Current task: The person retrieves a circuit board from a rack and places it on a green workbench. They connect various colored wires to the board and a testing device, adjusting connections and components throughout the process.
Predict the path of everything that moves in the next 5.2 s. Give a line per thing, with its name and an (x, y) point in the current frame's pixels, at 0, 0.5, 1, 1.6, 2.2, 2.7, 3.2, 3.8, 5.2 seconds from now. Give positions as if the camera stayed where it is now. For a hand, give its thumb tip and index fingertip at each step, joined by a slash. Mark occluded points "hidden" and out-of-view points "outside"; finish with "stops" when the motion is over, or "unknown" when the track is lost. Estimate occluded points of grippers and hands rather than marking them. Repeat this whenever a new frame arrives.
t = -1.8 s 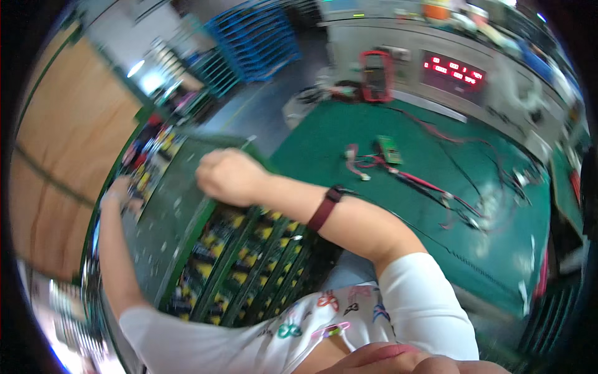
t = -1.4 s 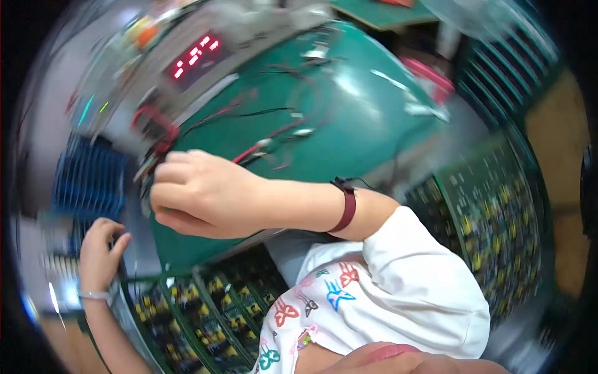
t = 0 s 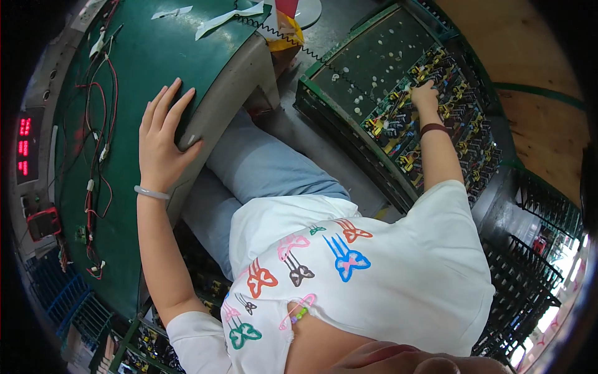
large circuit board with black capacitors: (400, 101) (400, 101) (400, 101) (399, 108) (402, 107) (377, 105) (240, 173) (247, 174) (248, 174)
large circuit board with black capacitors: hidden hidden hidden hidden hidden hidden (424, 75) (424, 75) (439, 74)
left hand: (190, 140)/(192, 89) (191, 142)/(193, 91) (192, 144)/(193, 92) (192, 138)/(192, 95) (269, 192)/(277, 181) (254, 205)/(258, 195) (254, 211)/(237, 184) (236, 204)/(227, 184) (253, 184)/(238, 175)
right hand: (416, 86)/(433, 83) (425, 86)/(437, 88) (430, 77)/(444, 75) (399, 133)/(403, 118) (394, 134)/(404, 111) (382, 132)/(390, 108) (250, 203)/(251, 170) (348, 113)/(357, 110) (438, 74)/(445, 67)

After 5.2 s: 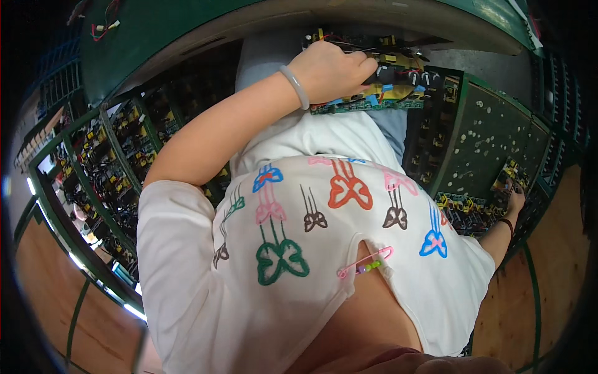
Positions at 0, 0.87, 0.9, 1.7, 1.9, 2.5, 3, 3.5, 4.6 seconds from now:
large circuit board with black capacitors: (371, 77) (226, 40) (207, 39) (156, 58) (164, 40) (163, 32) (155, 37) (148, 28) (106, 31)
large circuit board with black capacitors: (509, 180) hidden hidden outside outside outside outside outside outside
left hand: (364, 88)/(362, 67) (220, 87)/(199, 60) (199, 82)/(175, 60) (140, 90)/(125, 75) (139, 67)/(128, 52) (134, 65)/(127, 43) (119, 71)/(117, 51) (112, 67)/(110, 47) outside

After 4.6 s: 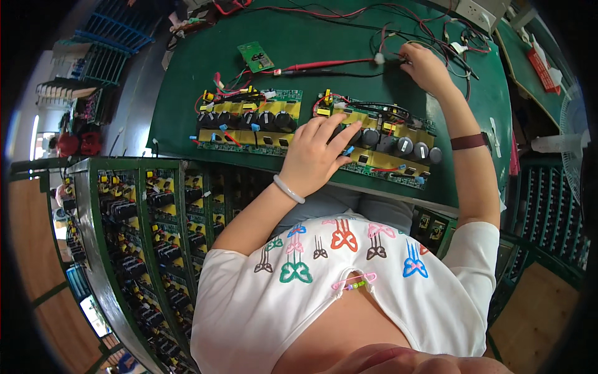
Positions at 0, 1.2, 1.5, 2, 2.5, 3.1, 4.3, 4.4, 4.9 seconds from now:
small green test board with pink wires: (255, 56) (254, 53) (256, 56) (262, 64) (270, 76) (282, 71) (269, 74) (267, 70) (293, 69)
test cable with white plug: (406, 61) (417, 96) (418, 98) hidden hidden hidden hidden hidden hidden
left hand: (345, 161)/(358, 123) (202, 31)/(208, 28) (304, 65)/(315, 59) (287, 47)/(301, 39) (357, 83)/(369, 77) (367, 121)/(377, 105) (298, 43)/(301, 41) (279, 38)/(284, 36) (303, 39)/(312, 31)
right hand: (402, 69)/(401, 54) (427, 69)/(424, 68) (427, 79)/(425, 77) (391, 121)/(393, 108) (403, 114)/(403, 105) (388, 104)/(389, 97) (414, 97)/(421, 98) stops

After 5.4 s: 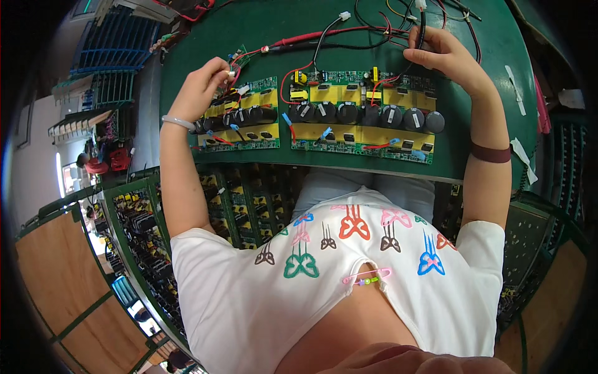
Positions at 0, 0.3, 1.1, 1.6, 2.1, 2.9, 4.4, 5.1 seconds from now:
left hand: (226, 71)/(225, 73) (248, 70)/(248, 70) (273, 47)/(281, 38) (353, 87)/(353, 80) (360, 80)/(360, 78) (360, 85)/(365, 82) (408, 17)/(415, 43) (419, 28)/(411, 47)
right hand: (404, 53)/(411, 52) (406, 52)/(413, 53) (403, 54)/(411, 54) (407, 53)/(416, 52) (412, 52)/(420, 51) (412, 49)/(412, 46) (455, 14)/outside (447, 16)/outside

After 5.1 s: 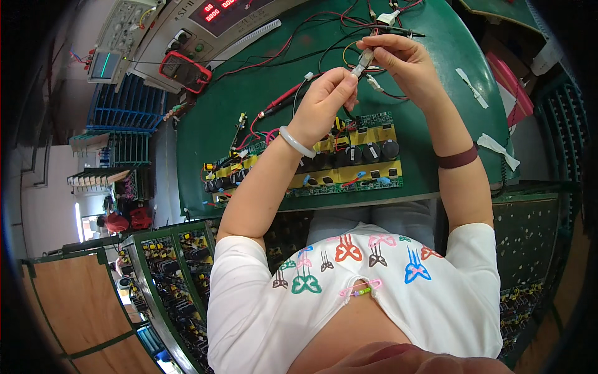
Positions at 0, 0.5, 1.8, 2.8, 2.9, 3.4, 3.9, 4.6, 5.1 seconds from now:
test cable with white plug: (365, 58) (362, 61) (313, 69) (303, 82) stops
gray oscilloscope probe with yellow lead: (408, 33) (408, 33) hidden hidden (413, 30) (362, 22) (410, 49) (416, 89) (413, 127)
left hand: (353, 75)/(354, 93) (352, 78)/(352, 94) (318, 92)/(327, 89) (244, 186)/(248, 179) (256, 181)/(260, 174) (366, 121)/(320, 56) (325, 90)/(327, 81) (341, 48)/(344, 41) (247, 80)/(244, 71)
right hand: (376, 53)/(363, 40) (372, 56)/(361, 45) (380, 31)/(375, 23) (412, 34)/(407, 20) (418, 35)/(413, 25) (375, 31)/(387, 36) (415, 57)/(407, 45) (412, 96)/(411, 84) (435, 120)/(435, 109)

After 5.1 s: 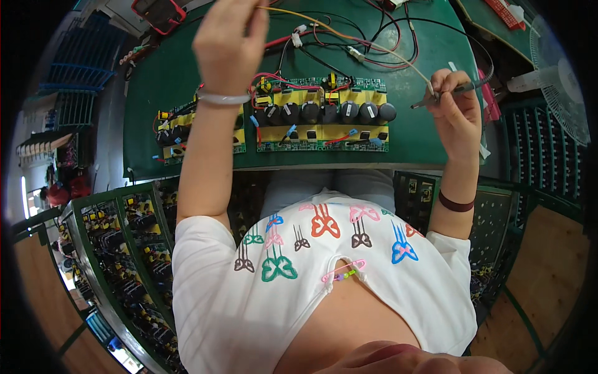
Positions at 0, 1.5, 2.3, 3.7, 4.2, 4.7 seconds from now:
gray oscilloscope probe with yellow lead: (447, 93) (401, 174) (400, 174) (415, 169) (416, 171) (416, 163)
left hand: (260, 5)/outside (338, 164)/(344, 155) (344, 166)/(350, 156) (341, 161)/(349, 153) (345, 166)/(351, 156) (349, 161)/(351, 153)
right hand: (445, 96)/(446, 87) (376, 162)/(380, 156) (380, 158)/(381, 156) (397, 157)/(401, 153) (399, 156)/(399, 154) (400, 153)/(403, 153)

